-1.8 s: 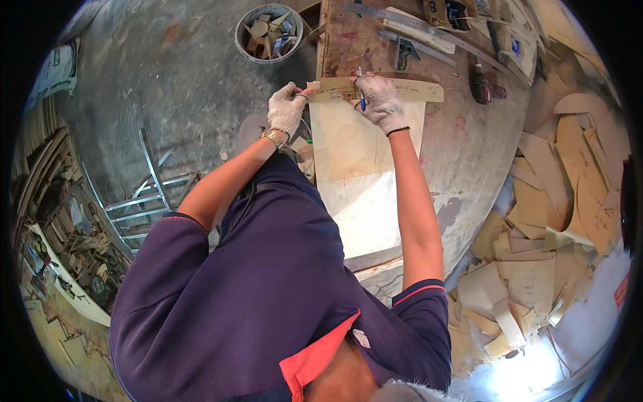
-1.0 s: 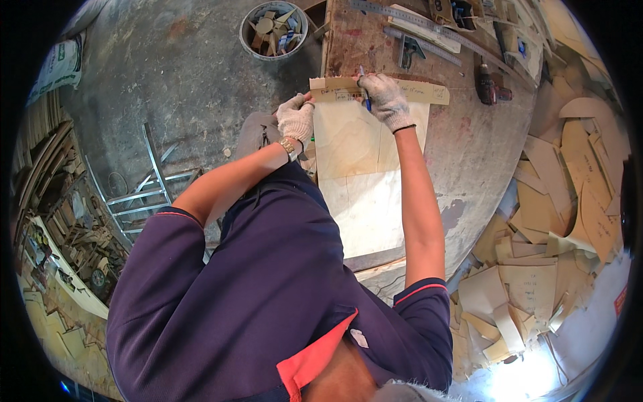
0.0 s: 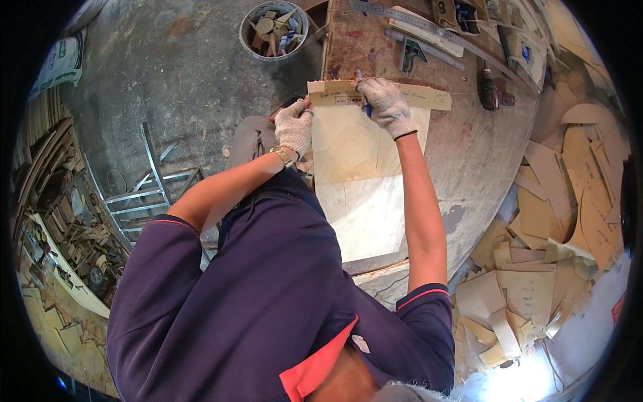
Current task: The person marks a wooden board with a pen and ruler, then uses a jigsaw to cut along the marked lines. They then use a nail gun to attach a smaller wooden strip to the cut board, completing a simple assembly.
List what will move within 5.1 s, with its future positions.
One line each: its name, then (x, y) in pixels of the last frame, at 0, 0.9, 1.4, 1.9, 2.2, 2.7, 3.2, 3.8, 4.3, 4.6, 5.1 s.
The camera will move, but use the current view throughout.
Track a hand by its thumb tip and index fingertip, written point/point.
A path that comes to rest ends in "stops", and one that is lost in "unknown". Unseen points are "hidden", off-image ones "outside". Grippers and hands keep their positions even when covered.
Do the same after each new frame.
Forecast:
blue and silver pen: (364, 94) (362, 95) (363, 94) (363, 94) (363, 95) (362, 94) (362, 92) (340, 82) (400, 85) (389, 82) (335, 87)
left hand: (310, 104)/(309, 100) (309, 104)/(307, 97) (310, 105)/(307, 99) (309, 105)/(307, 99) (310, 105)/(308, 99) (320, 113)/(325, 96) (342, 132)/(339, 106) (339, 134)/(334, 113) (339, 133)/(339, 106) (339, 133)/(338, 107) (342, 135)/(335, 118)
right hand: (362, 101)/(358, 85) (362, 102)/(356, 87) (363, 101)/(357, 87) (363, 102)/(356, 87) (366, 101)/(356, 86) (365, 99)/(357, 86) (362, 99)/(357, 86) (330, 78)/(329, 82) (394, 95)/(393, 80) (380, 81)/(382, 71) (327, 84)/(328, 88)

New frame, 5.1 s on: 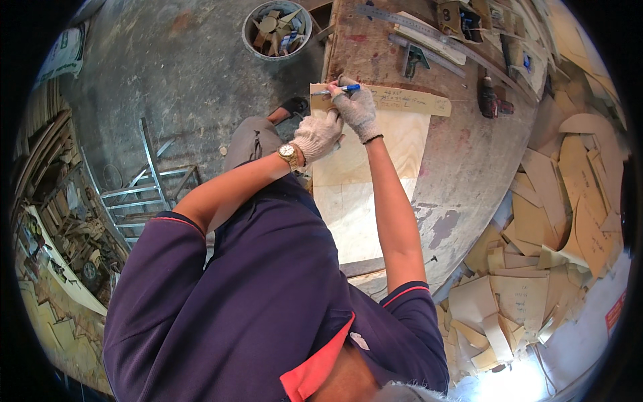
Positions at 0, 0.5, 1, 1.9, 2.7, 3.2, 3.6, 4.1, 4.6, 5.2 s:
long tan template strip with handwriting: (381, 98) (381, 99) (384, 99) (403, 101) (479, 32) (461, 31) stops
blue and silver pen: (337, 90) (335, 91) (344, 89) (377, 189) (318, 240) (308, 274) (270, 299) (257, 300) (283, 294) (287, 367)
left hand: (341, 138)/(335, 121) (341, 138)/(334, 120) (341, 137)/(337, 117) (331, 100)/(333, 79) (414, 22)/(418, 8) (317, 239)/(339, 230) (268, 275)/(294, 278) (249, 291)/(270, 295) (281, 284)/(279, 277) (307, 280)/(317, 277)
right hand: (328, 87)/(329, 91) (325, 87)/(328, 90) (332, 88)/(340, 89) (380, 181)/(371, 186) (322, 239)/(320, 237) (311, 278)/(309, 273) (273, 303)/(270, 297) (259, 302)/(257, 295) (287, 294)/(283, 286) (284, 372)/(286, 368)

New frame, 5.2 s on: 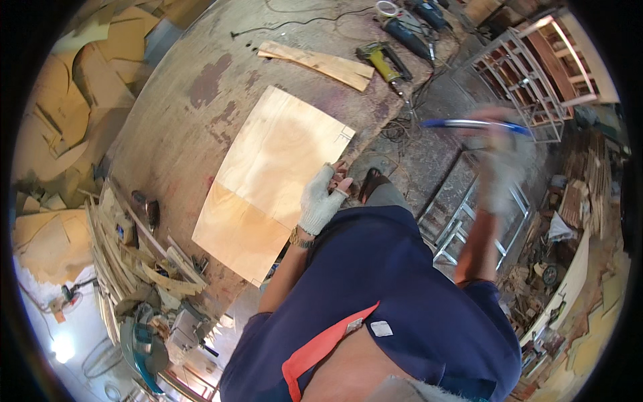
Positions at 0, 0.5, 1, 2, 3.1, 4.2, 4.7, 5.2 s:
black power cord: hidden hidden (436, 26) (430, 39) (445, 160) (428, 107) (418, 107) (451, 59)
left hand: (349, 180)/(342, 164) (361, 152)/(352, 146) (395, 118)/(385, 114) (388, 129)/(375, 126) (363, 135)/(374, 143) (348, 114)/(330, 105) (350, 114)/(331, 105) (352, 122)/(334, 112)

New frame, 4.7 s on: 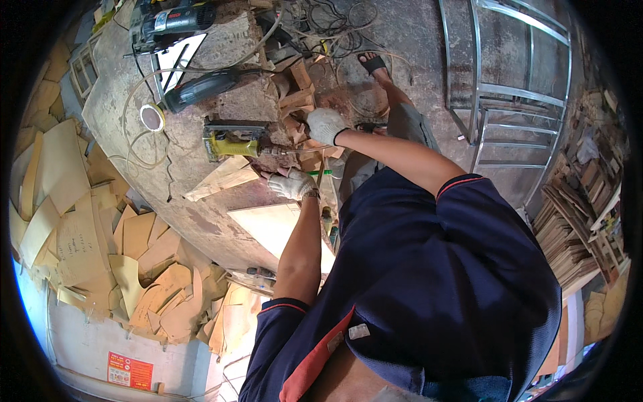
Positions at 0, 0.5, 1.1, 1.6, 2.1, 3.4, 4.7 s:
large plywood board: (273, 233) (273, 233) (273, 233) (273, 233) (273, 233) (273, 233) (301, 245)
dark blue electric jigsaw: (173, 24) (173, 24) (173, 24) (173, 24) (173, 24) (342, 136) (377, 239)
black power cord: (304, 129) (357, 198) stops
left hand: (277, 166)/(260, 173) (286, 162)/(268, 169) (298, 157)/(275, 163) (297, 154)/(275, 160) (299, 148)/(276, 156) (289, 144)/(269, 148) (277, 199)/(252, 206)
right hand: (311, 130)/(316, 128) (317, 113)/(320, 106) outside (105, 58)/(102, 53) outside (354, 97)/(342, 56) (391, 260)/(391, 247)

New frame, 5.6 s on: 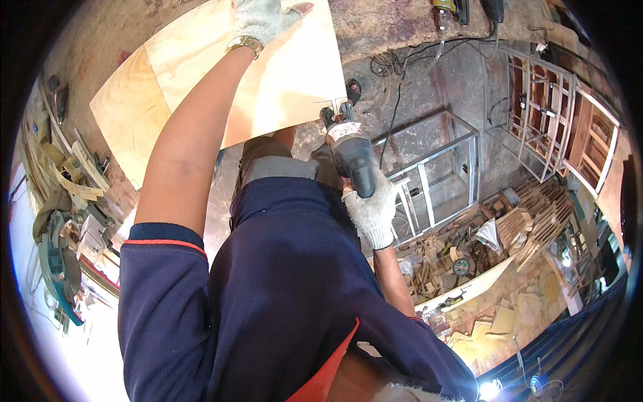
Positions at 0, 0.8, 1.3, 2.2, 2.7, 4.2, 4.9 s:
large plywood board: (221, 75) (222, 74) (226, 74) (232, 74) (235, 71) stops
dark blue electric jigsaw: (351, 151) (350, 150) (349, 149) (346, 147) (344, 145) (338, 141) (338, 138)
right hand: (348, 185)/(357, 170) (348, 183)/(358, 171) (348, 183)/(357, 170) (344, 181)/(353, 168) (343, 178)/(353, 166) (334, 175)/(347, 163) (334, 171)/(346, 162)

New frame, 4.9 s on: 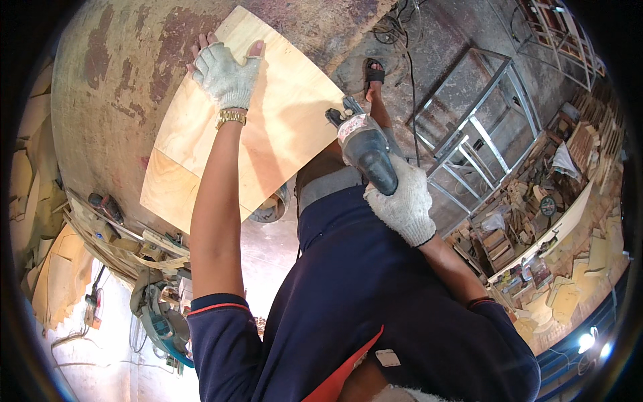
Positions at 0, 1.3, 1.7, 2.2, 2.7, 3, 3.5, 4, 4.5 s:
large plywood board: (241, 125) (237, 123) (235, 127) (230, 134) (232, 141) (244, 141) (270, 107) (276, 100) (274, 97)
dark blue electric jigsaw: (364, 146) (364, 143) (371, 150) (390, 156) (405, 150) (420, 126) (391, 83) (382, 82) (382, 82)
left hand: (264, 45)/(209, 34) (266, 42)/(209, 32) (262, 42)/(206, 35) (257, 33)/(202, 31) (250, 30)/(198, 29) (241, 82)/(196, 93) (232, 94)/(194, 118) stops
right hand: (370, 184)/(379, 168) (372, 179)/(378, 163) (378, 185)/(383, 168) (401, 189)/(405, 174) (420, 183)/(421, 164) (451, 159)/(449, 138) (436, 88)/(414, 72) (427, 79)/(409, 70) (428, 81)/(409, 70)

